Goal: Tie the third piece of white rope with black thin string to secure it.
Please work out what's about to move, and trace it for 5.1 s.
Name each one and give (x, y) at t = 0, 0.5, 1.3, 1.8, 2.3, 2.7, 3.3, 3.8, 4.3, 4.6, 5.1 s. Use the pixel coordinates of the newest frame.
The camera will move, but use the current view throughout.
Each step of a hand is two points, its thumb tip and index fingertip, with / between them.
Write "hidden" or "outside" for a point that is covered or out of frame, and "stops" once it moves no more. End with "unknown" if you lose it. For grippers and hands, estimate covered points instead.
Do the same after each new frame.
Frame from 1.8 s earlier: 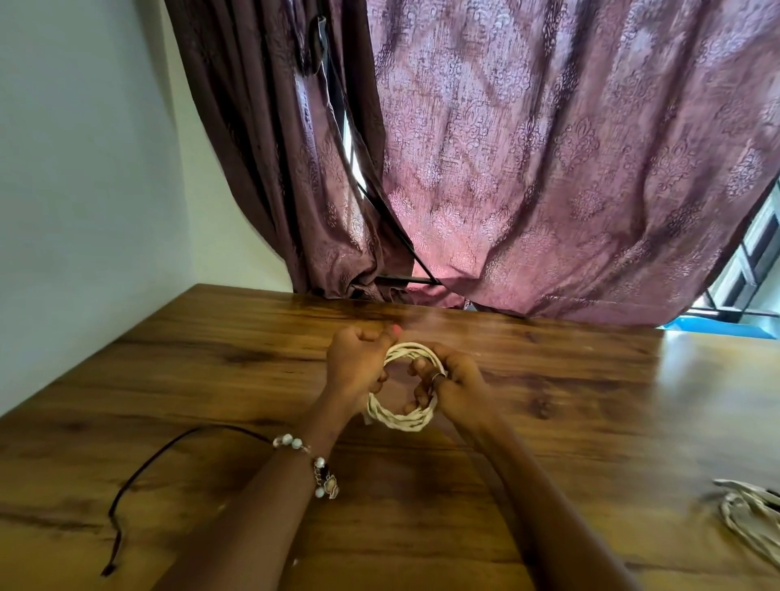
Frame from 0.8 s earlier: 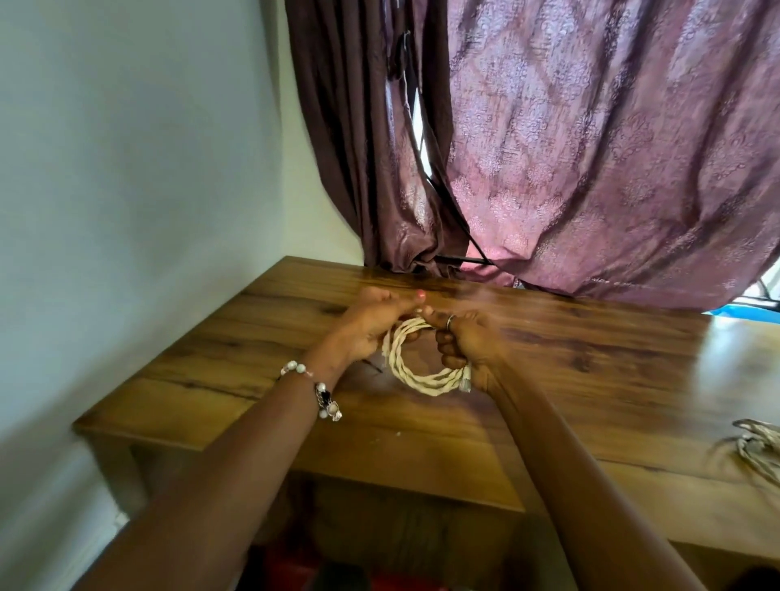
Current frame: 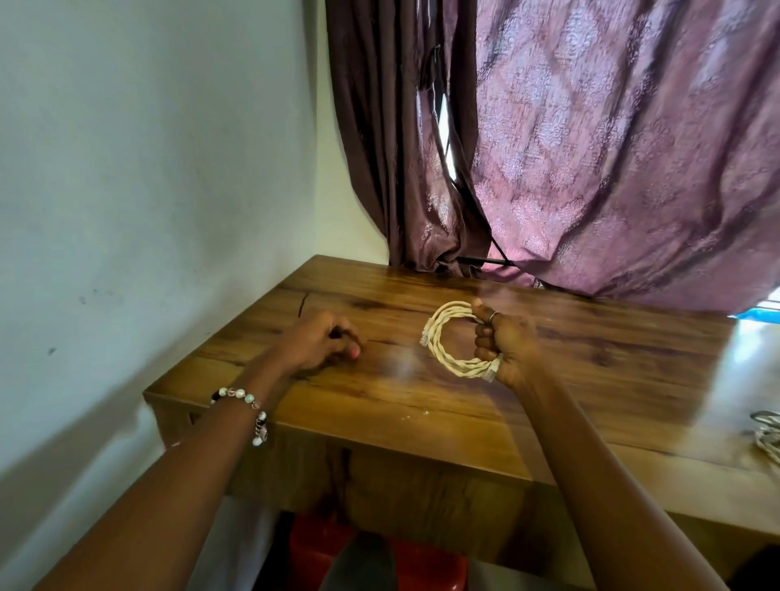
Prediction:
coiled white rope: (462, 340) (492, 324) (493, 318) (496, 319) (499, 326) (511, 325) (503, 327) (496, 329) stops
thin black string tie: (307, 305) (441, 318) (443, 303) (449, 297) (435, 305) (475, 286) (490, 292) (486, 310) stops
left hand: (357, 347)/(364, 345) (449, 317)/(477, 303) (490, 307)/(468, 289) (494, 302)/(475, 284) (497, 315)/(485, 298) (438, 287)/(433, 288) (424, 273)/(424, 273) (473, 283)/(480, 280) (487, 297)/(489, 290) (488, 295)/(489, 292) (488, 297)/(474, 284)
right hand: (472, 304)/(474, 316) (506, 291)/(503, 303) unknown

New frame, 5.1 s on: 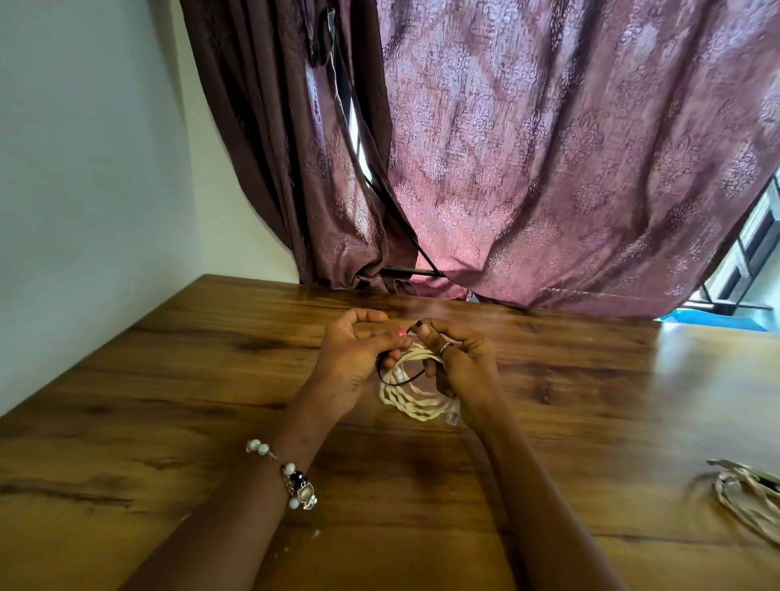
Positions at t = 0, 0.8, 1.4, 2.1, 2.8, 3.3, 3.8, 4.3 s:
coiled white rope: (416, 383) (414, 385) (413, 389) (413, 393) (430, 406) (429, 413) (425, 416) (419, 408)
thin black string tie: (394, 385) (392, 382) (395, 393) (396, 394) (409, 409) (391, 352) (399, 353) (399, 326)
left hand: (406, 338)/(389, 321) (404, 336)/(388, 317) (408, 337)/(403, 327) (410, 333)/(397, 321) (406, 348)/(404, 346) (355, 306)/(366, 302) (397, 290)/(400, 293) (377, 266)/(382, 271)
right hand: (424, 330)/(414, 330) (419, 334)/(409, 333) (425, 325)/(413, 334) (416, 334)/(404, 340) (413, 357)/(406, 366) (408, 361)/(399, 372) (406, 355)/(392, 348) (409, 364)/(400, 369)

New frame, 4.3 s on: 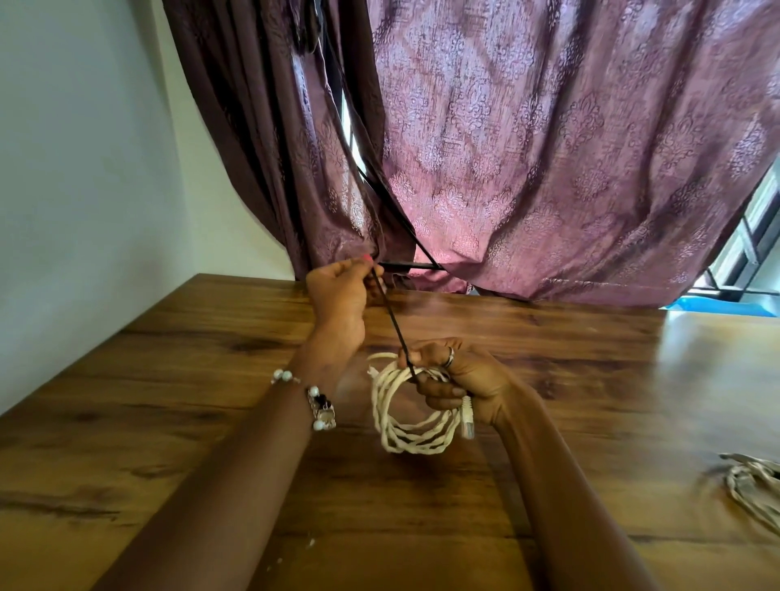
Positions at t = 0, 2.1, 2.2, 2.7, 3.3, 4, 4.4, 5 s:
coiled white rope: (417, 408) (442, 403) (444, 408) (438, 399) (409, 365) (422, 363) (406, 379) (387, 369)
thin black string tie: (395, 323) (473, 324) (475, 326) (476, 309) (401, 361) (426, 337) (428, 340) (391, 324)
left hand: (371, 261)/(376, 266) (454, 347)/(457, 357) (456, 354)/(460, 363) (442, 348)/(447, 355) (416, 333)/(409, 323) (426, 334)/(423, 315) (427, 358)/(425, 334) (393, 342)/(398, 327)
right hand: (405, 362)/(396, 368) (474, 311)/(469, 313) (475, 312)/(471, 313) (476, 299)/(468, 302) (443, 332)/(434, 316) (430, 363)/(416, 345) (440, 335)/(432, 330) (414, 355)/(395, 328)

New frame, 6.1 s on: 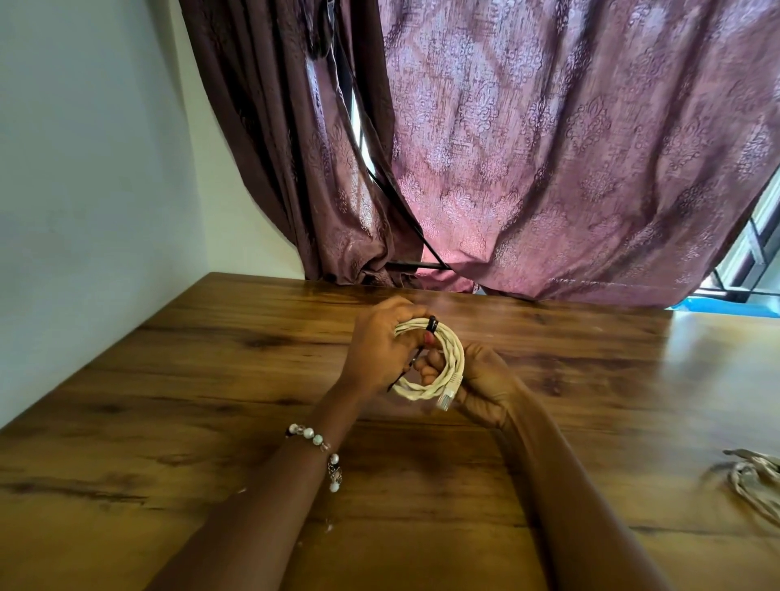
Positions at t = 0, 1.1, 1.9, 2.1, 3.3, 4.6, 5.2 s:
coiled white rope: (428, 361) (428, 373) (418, 361) (411, 350) (420, 367) (429, 366) (430, 370)
thin black string tie: (431, 327) (439, 331) (421, 321) (413, 310) (420, 322) (435, 330) (438, 332)
left hand: (424, 332)/(431, 313) (434, 344)/(434, 335) (422, 328)/(423, 333) (414, 319)/(414, 326) (423, 341)/(428, 338) (436, 340)/(439, 322) (441, 343)/(445, 329)
right hand: (432, 363)/(420, 354) (446, 336)/(438, 323) (442, 332)/(430, 339) (451, 327)/(441, 335) (429, 337)/(424, 322) (450, 333)/(454, 319) (451, 328)/(446, 322)

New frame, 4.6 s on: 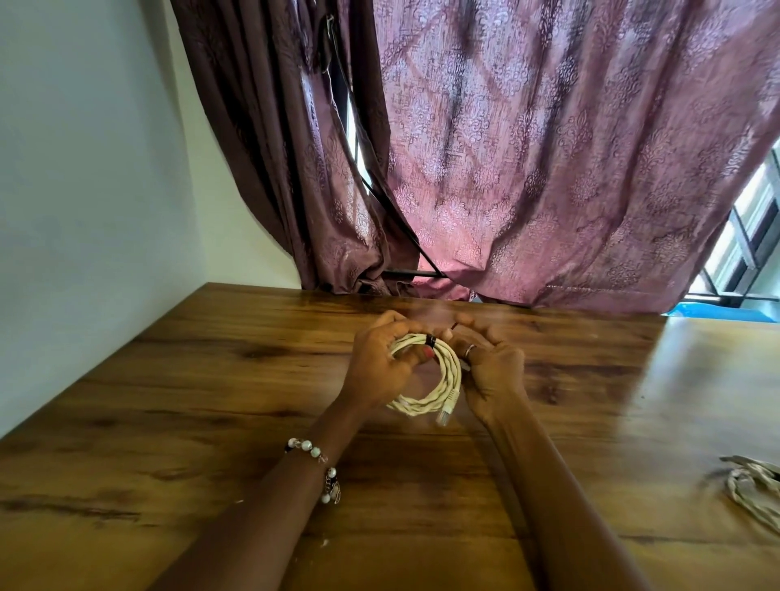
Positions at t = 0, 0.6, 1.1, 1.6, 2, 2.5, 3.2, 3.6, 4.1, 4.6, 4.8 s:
coiled white rope: (425, 375) (427, 380) (421, 381) (432, 383) (434, 384) (424, 381) (420, 382) (424, 390) (425, 394) (422, 375) (423, 375)
thin black string tie: (431, 340) (434, 342) (425, 349) (448, 343) (448, 347) (435, 345) (433, 340) (440, 349) (440, 355) (433, 342) (433, 342)
left hand: (432, 350)/(435, 331) (437, 353)/(441, 339) (426, 359)/(429, 338) (456, 350)/(446, 355) (460, 366)/(452, 351) (443, 353)/(442, 344) (437, 356)/(434, 351) (443, 363)/(441, 360) (442, 368)/(446, 362) (436, 353)/(437, 342) (435, 353)/(436, 341)
right hand: (446, 342)/(450, 329) (447, 338)/(441, 332) (438, 333)/(435, 321) (453, 323)/(454, 312) (450, 333)/(454, 322) (442, 347)/(438, 333) (447, 341)/(447, 326) (450, 331)/(450, 317) (447, 351)/(448, 336) (461, 345)/(444, 336) (456, 343)/(443, 338)

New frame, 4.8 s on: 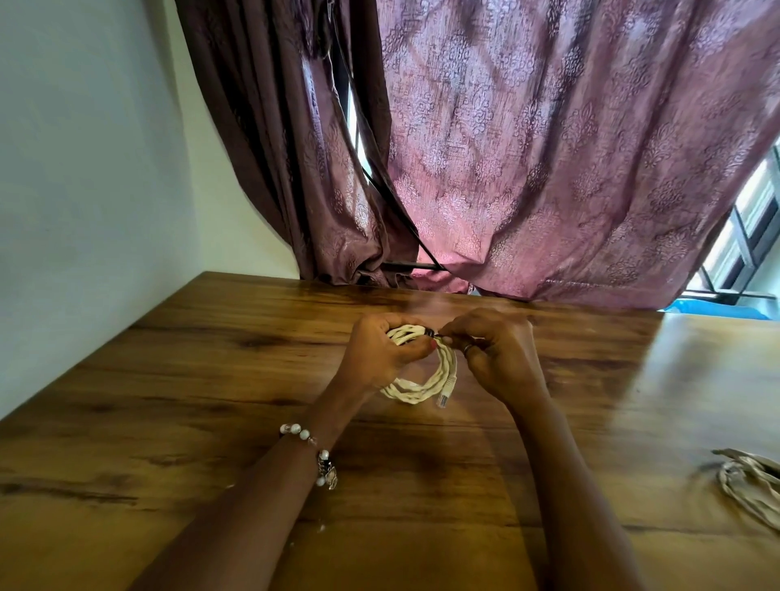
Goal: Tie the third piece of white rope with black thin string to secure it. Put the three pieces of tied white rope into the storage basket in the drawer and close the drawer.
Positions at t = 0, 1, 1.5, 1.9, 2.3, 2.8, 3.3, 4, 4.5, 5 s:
coiled white rope: (420, 366) (425, 372) (429, 375) (430, 377) (430, 375) (434, 374) (557, 430) (658, 478) outside outside
thin black string tie: (431, 333) (433, 339) (438, 340) (439, 343) (436, 346) (433, 340) (546, 387) (628, 445) outside outside
coiled white rope: (751, 486) (751, 486) (751, 486) (751, 486) (751, 486) (751, 486) (751, 486) (735, 488) outside outside
left hand: (433, 344)/(434, 332) (442, 354)/(440, 334) (443, 356)/(445, 336) (442, 361)/(446, 342) (443, 365)/(434, 334) (442, 356)/(432, 333) (539, 387)/(552, 397) (647, 455)/(622, 448) outside outside
right hand: (454, 335)/(441, 329) (444, 335)/(446, 322) (448, 344)/(456, 294) (441, 343)/(445, 310) (448, 337)/(441, 341) (445, 325)/(440, 337) (697, 392)/(683, 391) outside outside outside

